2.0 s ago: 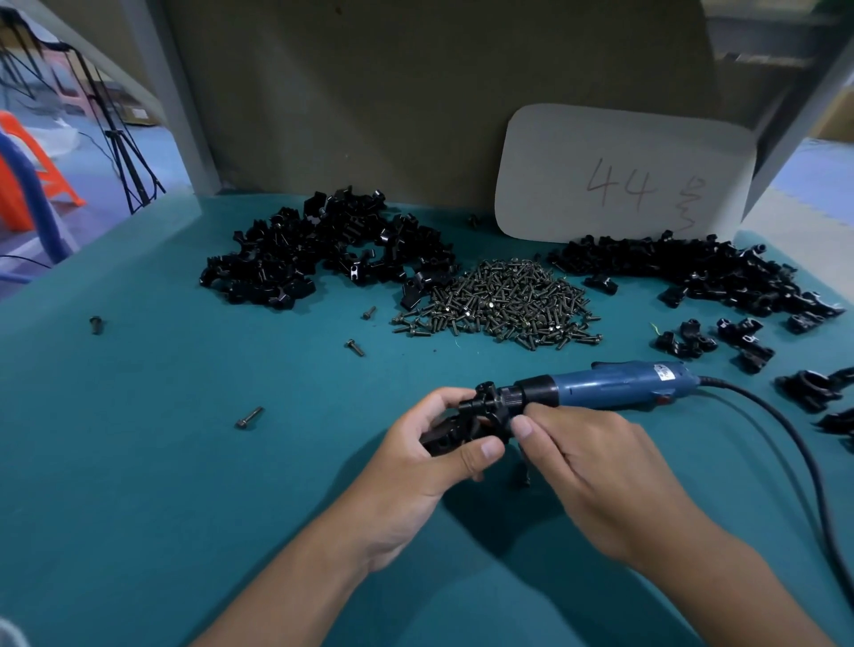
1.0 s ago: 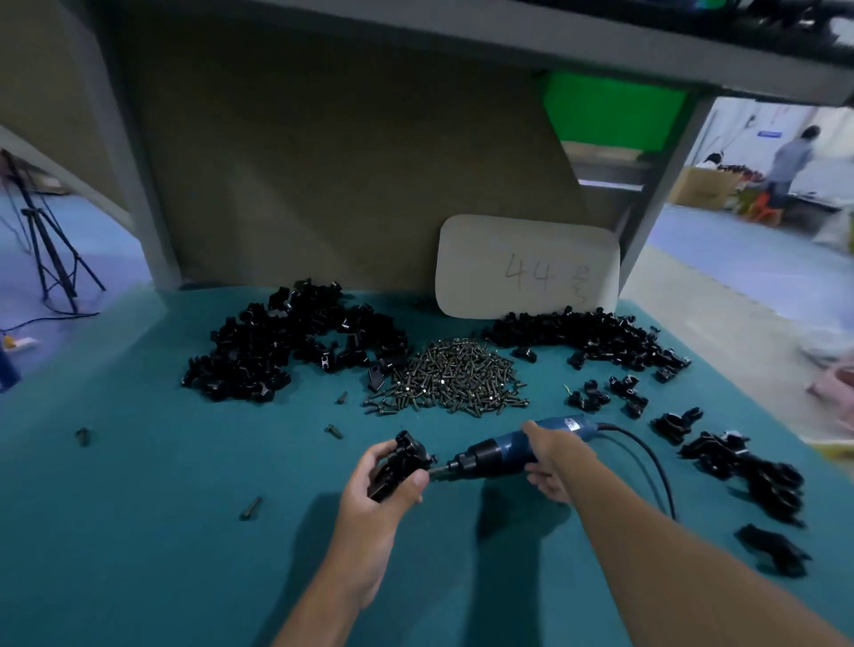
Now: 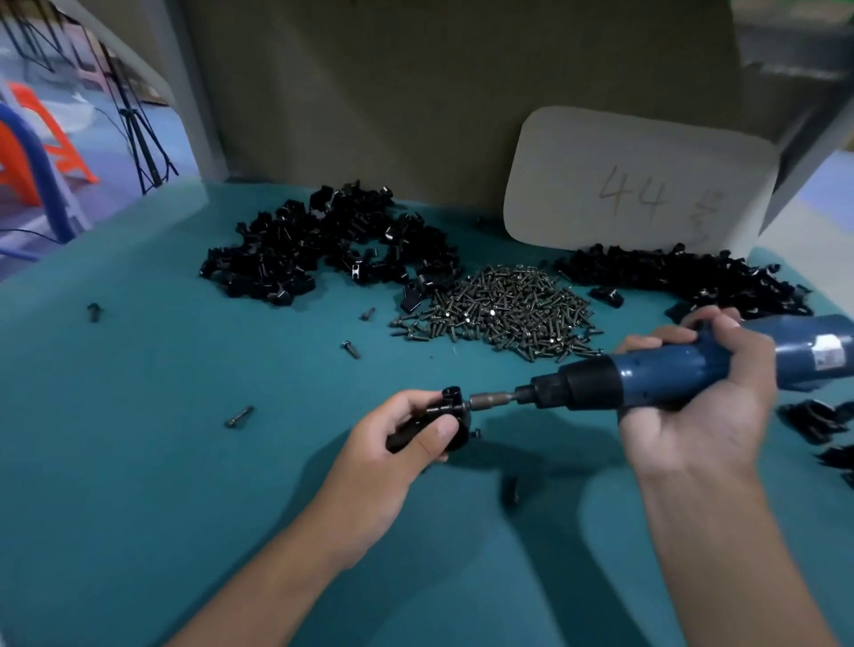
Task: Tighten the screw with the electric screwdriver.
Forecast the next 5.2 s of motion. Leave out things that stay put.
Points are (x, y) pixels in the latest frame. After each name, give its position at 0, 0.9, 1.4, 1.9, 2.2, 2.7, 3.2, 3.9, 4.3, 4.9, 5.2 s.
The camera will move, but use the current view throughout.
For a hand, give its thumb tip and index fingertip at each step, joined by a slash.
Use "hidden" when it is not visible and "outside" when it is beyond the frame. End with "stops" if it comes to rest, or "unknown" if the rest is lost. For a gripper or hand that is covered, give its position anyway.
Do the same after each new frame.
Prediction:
blue electric screwdriver: (687, 370) (679, 386) (672, 388) (666, 391) (665, 391) (680, 391) (695, 390) (686, 393) (680, 393) stops
black plastic clamp assembly: (434, 422) (443, 442) (441, 441) (442, 441) (443, 442) (444, 446) (439, 435) (441, 445) stops
left hand: (451, 423)/(460, 408) (459, 436)/(469, 432) (459, 436)/(468, 437) (478, 467)/(467, 436) (475, 460)/(468, 436) (481, 460)/(474, 450) (465, 442)/(474, 425) (467, 459)/(476, 443) (459, 435)/(475, 438) (447, 427)/(474, 427) (455, 433)/(483, 442)
right hand: (695, 315)/(716, 317) (724, 334)/(749, 335) unknown

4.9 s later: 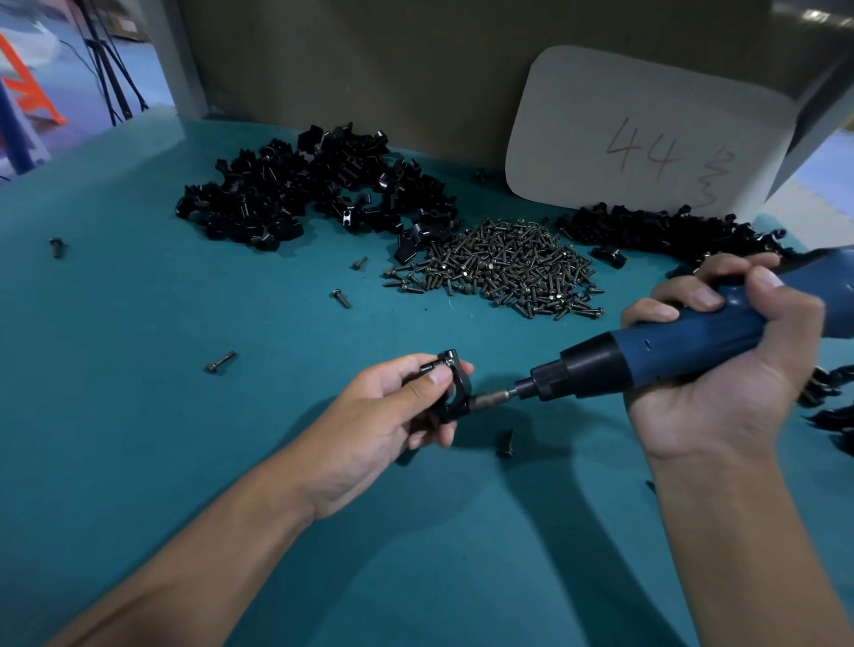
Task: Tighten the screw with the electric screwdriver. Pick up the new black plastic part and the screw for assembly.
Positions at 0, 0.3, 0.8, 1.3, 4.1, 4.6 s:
blue electric screwdriver: (685, 344) (687, 343) (696, 340) (649, 344) (596, 360) (596, 360)
black plastic clamp assembly: (438, 391) (441, 396) (444, 396) (424, 367) hidden hidden
black plastic bracket body: hidden hidden hidden hidden (372, 197) (402, 355)
left hand: (443, 373)/(471, 376) (451, 380)/(480, 391) (451, 377)/(477, 387) (426, 352)/(452, 350) unknown
right hand: (729, 275)/(755, 269) (731, 275)/(758, 266) (746, 277)/(784, 254) (673, 293)/(674, 302) (360, 195)/(376, 184) (439, 281)/(442, 313)

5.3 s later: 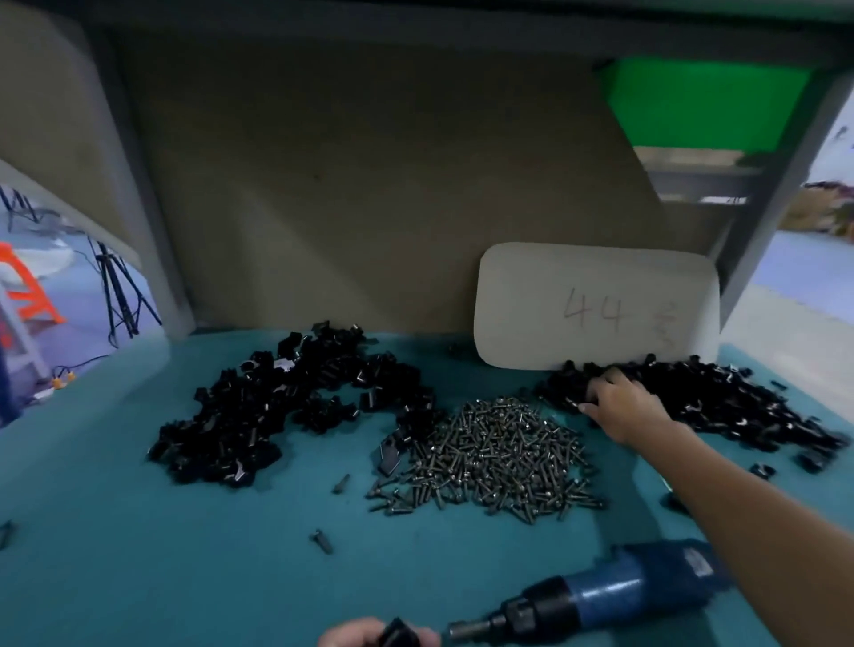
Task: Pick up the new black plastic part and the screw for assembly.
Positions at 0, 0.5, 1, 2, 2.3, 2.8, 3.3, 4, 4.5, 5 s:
small black plastic clamp cap: hidden (610, 442) (522, 645) outside outside outside outside outside outside outside

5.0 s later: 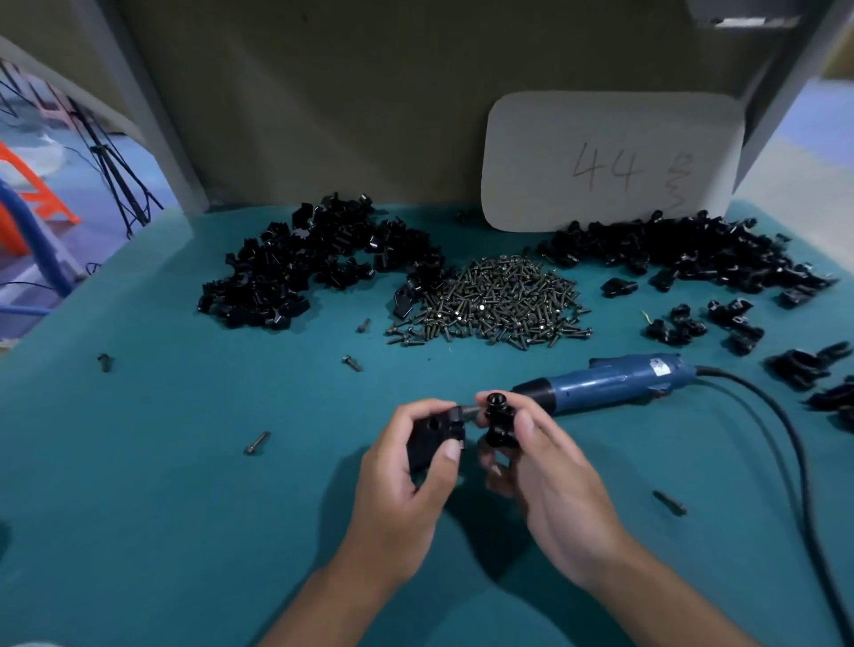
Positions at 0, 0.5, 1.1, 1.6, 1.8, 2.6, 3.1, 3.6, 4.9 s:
black plastic bracket body: (434, 438) (432, 440) (445, 450) (446, 452) (447, 455) (444, 466) (436, 457) (422, 443) (453, 453)
small black plastic clamp cap: (500, 420) (516, 410) (497, 427) (487, 437) (489, 439) (492, 449) (474, 440) (458, 424) (488, 438)
left hand: (456, 441)/(457, 412) (446, 441)/(452, 413) (463, 453)/(467, 423) (469, 445)/(471, 418) (471, 446)/(477, 419) (479, 466)/(482, 431) (464, 451)/(463, 423) (449, 436)/(451, 410) (475, 448)/(479, 421)
right hand: (514, 411)/(473, 401) (539, 389)/(499, 376) (493, 440)/(483, 400) (487, 458)/(479, 420) (479, 463)/(482, 423) (475, 484)/(502, 440) (509, 354)/(516, 359) (479, 296)/(481, 292) (497, 444)/(504, 441)

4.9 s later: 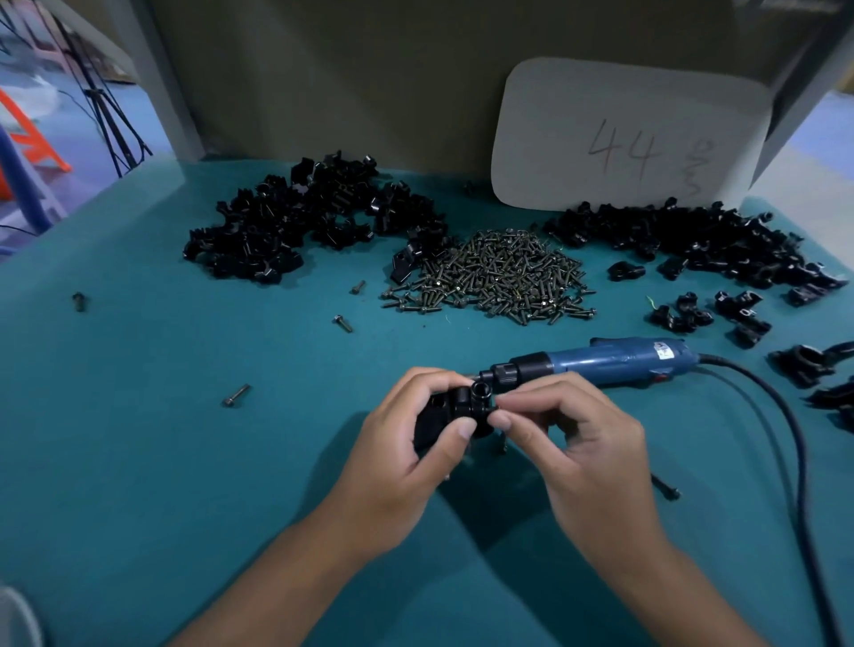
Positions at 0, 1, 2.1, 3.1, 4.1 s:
black plastic bracket body: (443, 416) (451, 430) (450, 427) (445, 434) (452, 434)
small black plastic clamp cap: (482, 403) (486, 421) (482, 418) (475, 417) (481, 422)
left hand: (467, 412)/(473, 385) (485, 424)/(486, 403) (485, 429)/(482, 406) (485, 456)/(479, 398) (483, 459)/(465, 409)
right hand: (491, 410)/(499, 406) (497, 412)/(509, 424) (495, 413)/(507, 436) (487, 420)/(492, 414) (501, 400)/(503, 437)

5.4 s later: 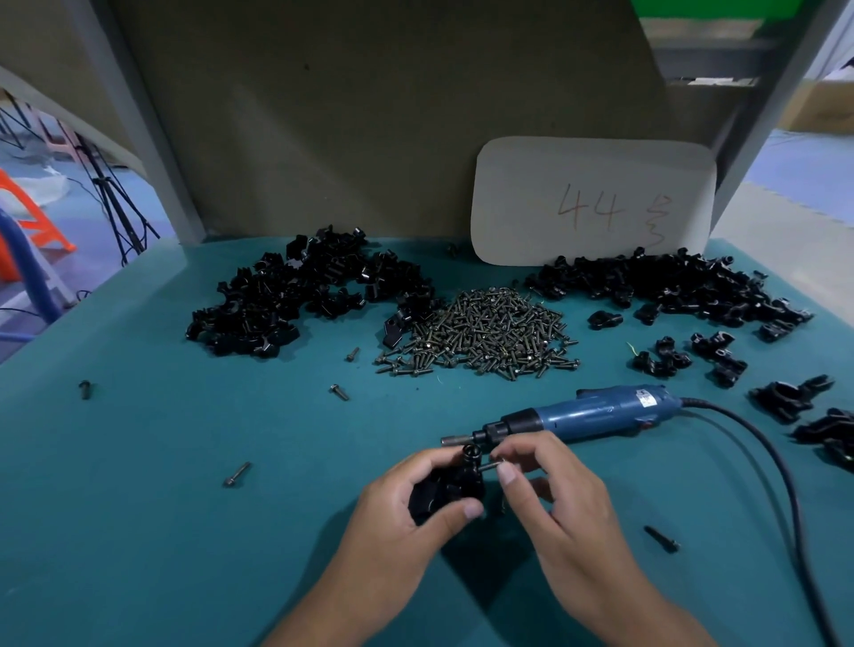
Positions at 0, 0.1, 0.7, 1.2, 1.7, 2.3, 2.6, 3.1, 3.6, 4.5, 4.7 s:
black plastic bracket body: (440, 491) (440, 491) (432, 484) (442, 484) (435, 475) (435, 478) (435, 479) (433, 480) (425, 477) (427, 483) (429, 485)
dark metal screw: (491, 466) (492, 466) (526, 465) hidden hidden hidden hidden hidden (523, 461) (486, 470) (484, 474)
left hand: (483, 500)/(479, 451) (486, 501)/(481, 446) (475, 492)/(461, 450) (473, 492)/(461, 456) (463, 483)/(467, 444) (469, 476)/(473, 442) (468, 478)/(471, 441) (468, 479)/(470, 445) (455, 482)/(458, 453) (462, 485)/(461, 454) (463, 489)/(462, 457)
right hand: (503, 461)/(491, 457) (503, 463)/(490, 457) (522, 476)/(517, 473) (477, 475)/(476, 460) (475, 486)/(477, 457) (477, 491)/(479, 461) (474, 494)/(480, 467) (471, 495)/(478, 468) (532, 483)/(501, 450) (496, 482)/(501, 435) (493, 483)/(501, 438)

